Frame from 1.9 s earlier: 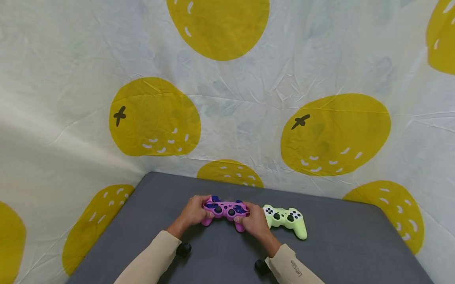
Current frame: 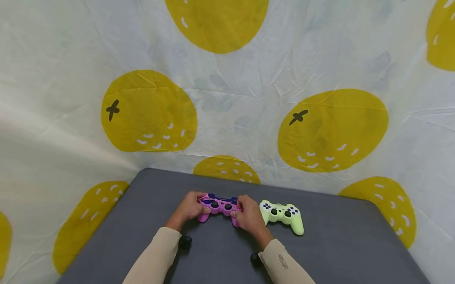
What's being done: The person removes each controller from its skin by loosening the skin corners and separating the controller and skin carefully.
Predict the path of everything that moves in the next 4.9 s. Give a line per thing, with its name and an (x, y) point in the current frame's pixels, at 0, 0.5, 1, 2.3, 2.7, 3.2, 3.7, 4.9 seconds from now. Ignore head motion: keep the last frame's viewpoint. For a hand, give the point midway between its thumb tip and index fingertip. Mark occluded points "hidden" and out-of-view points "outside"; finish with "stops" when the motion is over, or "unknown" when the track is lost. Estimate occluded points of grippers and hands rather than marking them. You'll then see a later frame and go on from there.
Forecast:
pink silicone controller skin: (220, 207) (220, 207) (220, 208) (220, 209) (219, 209) (220, 208) (216, 207) (211, 207)
dark blue game controller: (223, 200) (222, 200) (221, 200) (220, 200) (220, 200) (221, 200) (215, 197) (213, 199)
right hand: (240, 212) (239, 212) (236, 208) (234, 211) (235, 211) (232, 203) (226, 206) (224, 211)

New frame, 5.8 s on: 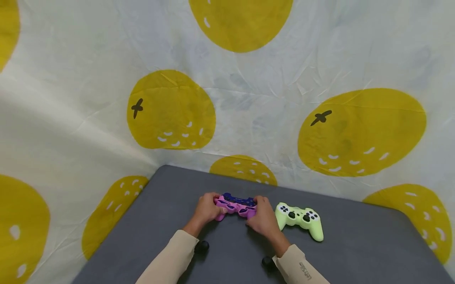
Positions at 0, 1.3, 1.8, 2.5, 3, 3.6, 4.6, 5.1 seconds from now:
left hand: (228, 203) (227, 214) (227, 211) stops

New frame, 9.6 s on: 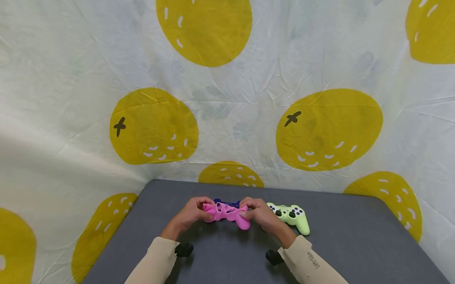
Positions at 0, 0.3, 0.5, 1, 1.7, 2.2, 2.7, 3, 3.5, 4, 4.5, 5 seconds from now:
pink silicone controller skin: (227, 212) (228, 212) (229, 215) (231, 222) (228, 226) (227, 223) (226, 221) (226, 222) (226, 224) (226, 226) (224, 229) (225, 229)
left hand: (219, 214) (220, 214) (222, 213) (226, 209) (222, 212) (220, 211) (217, 210) (216, 212) (216, 214) (216, 217) (214, 219) (214, 220)
right hand: (244, 214) (244, 211) (244, 211) (244, 211) (247, 220) (248, 219) (249, 218) (249, 219) (249, 222) (249, 225) stops

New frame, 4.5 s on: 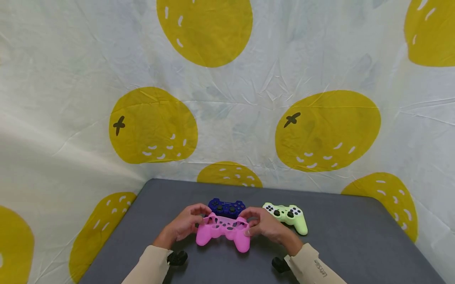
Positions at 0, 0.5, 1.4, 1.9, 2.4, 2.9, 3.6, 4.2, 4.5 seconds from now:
pink silicone controller skin: (223, 229) (224, 230) (223, 231) (224, 234) (226, 238) (225, 240) (225, 240) (226, 243) (226, 245)
left hand: (213, 219) (213, 220) (213, 221) (213, 222) (214, 223) (212, 224) (213, 225) stops

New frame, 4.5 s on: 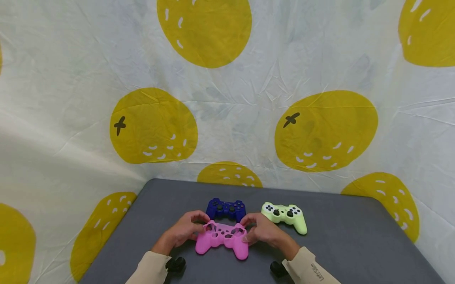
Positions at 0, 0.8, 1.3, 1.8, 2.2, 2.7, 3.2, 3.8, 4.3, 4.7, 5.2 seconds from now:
white controller in light green skin: (283, 213) (283, 213) (283, 213) (283, 213) (283, 213) (283, 213) (289, 220) stops
left hand: (212, 227) (215, 216) (229, 206) (245, 203) (259, 206) (269, 208) (275, 208) stops
right hand: (246, 235) (248, 223) (248, 214) (259, 209) (268, 206) (282, 207) (294, 212) (299, 214) (300, 213) stops

